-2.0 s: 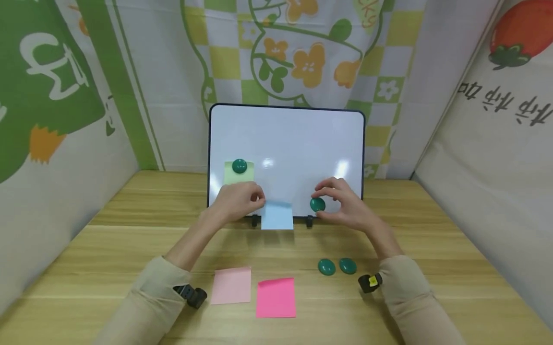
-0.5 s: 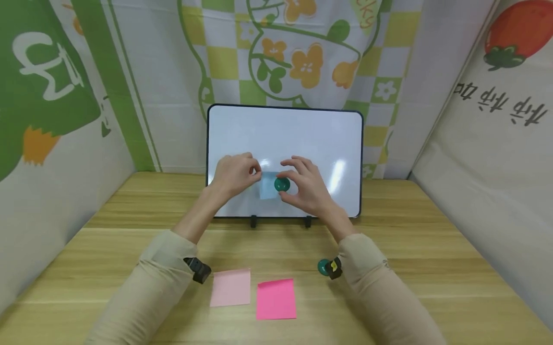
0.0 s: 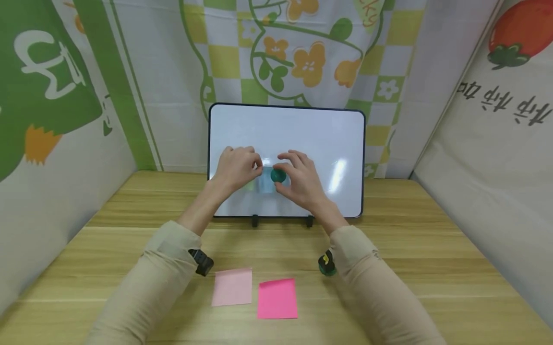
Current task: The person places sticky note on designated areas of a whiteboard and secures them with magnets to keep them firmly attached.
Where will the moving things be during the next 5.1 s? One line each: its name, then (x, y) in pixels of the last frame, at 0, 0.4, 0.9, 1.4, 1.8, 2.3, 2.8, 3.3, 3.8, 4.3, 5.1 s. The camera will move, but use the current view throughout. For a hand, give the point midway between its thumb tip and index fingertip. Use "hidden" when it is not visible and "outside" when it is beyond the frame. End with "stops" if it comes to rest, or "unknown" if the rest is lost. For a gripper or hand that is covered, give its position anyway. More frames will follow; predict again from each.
round green magnet: (278, 175) (275, 170) (275, 168) stops
left hand: (253, 168) (252, 164) (251, 163) (253, 163) (252, 164) (252, 164) (253, 163) (253, 163) (254, 164) (254, 169) (255, 182)
right hand: (269, 175) (266, 170) (265, 169) (262, 167) (261, 166) (262, 166) (261, 166) (261, 166) (260, 168) (261, 172) (265, 181)

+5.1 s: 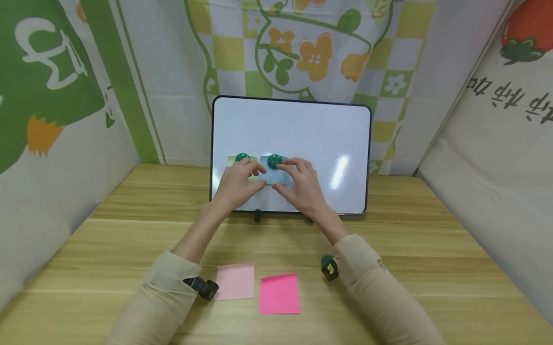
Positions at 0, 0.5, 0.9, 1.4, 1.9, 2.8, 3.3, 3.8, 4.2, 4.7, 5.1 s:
left hand: (258, 177) (256, 184) (251, 189) (251, 195) (252, 205) (244, 232) (235, 247) (230, 243) (225, 245) (221, 262) (218, 264)
right hand: (268, 177) (270, 182) (273, 188) (275, 198) (286, 207) (301, 226) (307, 238) (309, 240) (309, 240) (313, 247) (315, 252)

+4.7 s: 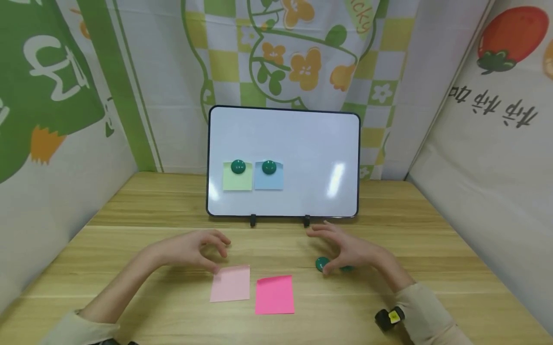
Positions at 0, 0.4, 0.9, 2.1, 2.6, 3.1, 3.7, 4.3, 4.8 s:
pale pink sticky note: (231, 284) (231, 279) (223, 282) (233, 258) (245, 244) (257, 229) (276, 212) (288, 198) (294, 191)
round green magnet: (323, 264) (323, 264) (323, 264) (317, 249) (317, 246) (314, 238) (307, 223) (304, 204) (306, 192)
left hand: (217, 264) (214, 266) (211, 265) (223, 236) (233, 226) (243, 213) (260, 196) (268, 186) (276, 179)
right hand: (306, 248) (309, 254) (313, 260) (309, 248) (309, 245) (305, 239) (299, 224) (297, 206) (298, 193)

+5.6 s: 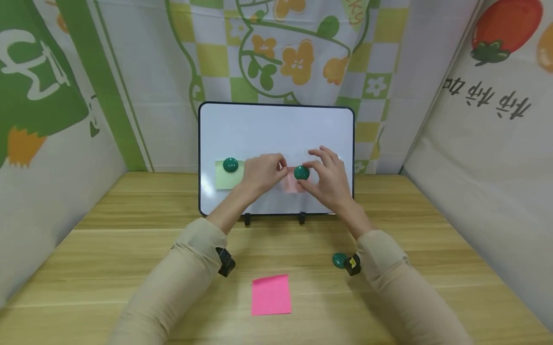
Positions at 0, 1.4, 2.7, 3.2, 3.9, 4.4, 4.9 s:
left hand: (279, 169) (280, 162) (281, 161) (282, 160) (285, 180) (283, 199) (277, 221)
right hand: (294, 174) (291, 166) (290, 164) (290, 164) (297, 182) (301, 196) (307, 216)

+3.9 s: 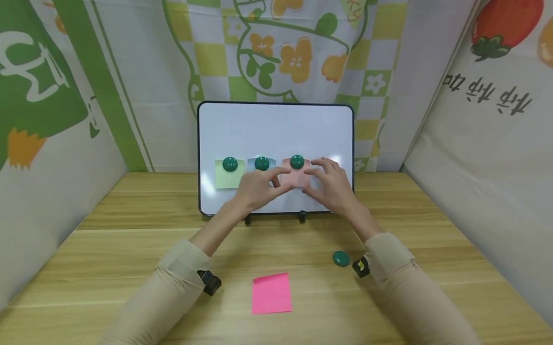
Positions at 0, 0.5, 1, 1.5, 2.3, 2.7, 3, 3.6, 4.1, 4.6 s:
hot pink sticky note: (271, 293) (271, 293) (271, 293) (271, 293) (271, 293) (271, 293) (271, 293) (265, 293) (279, 270) (291, 253)
left hand: (284, 179) (282, 198) (276, 220) (271, 244) (259, 265) (256, 272) (253, 274) (249, 272) (259, 251) (268, 234)
right hand: (296, 180) (300, 195) (307, 215) (313, 230) (324, 248) (329, 250) (331, 251) (330, 253) stops

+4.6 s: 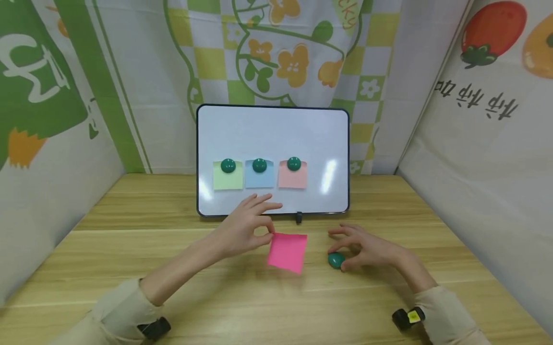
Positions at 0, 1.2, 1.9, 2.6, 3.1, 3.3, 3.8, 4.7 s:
hot pink sticky note: (288, 252) (310, 202) (320, 185) (325, 181) (325, 179) (325, 177) (323, 174) (323, 173)
round green magnet: (336, 260) (334, 222) (327, 197) (327, 180) (325, 173) (326, 172) (324, 167) (321, 163)
left hand: (265, 234) (285, 191) (295, 176) (301, 171) (302, 170) (303, 168) (302, 163) (304, 162)
right hand: (326, 257) (323, 223) (318, 198) (318, 180) (316, 173) (317, 172) (316, 167) (313, 163)

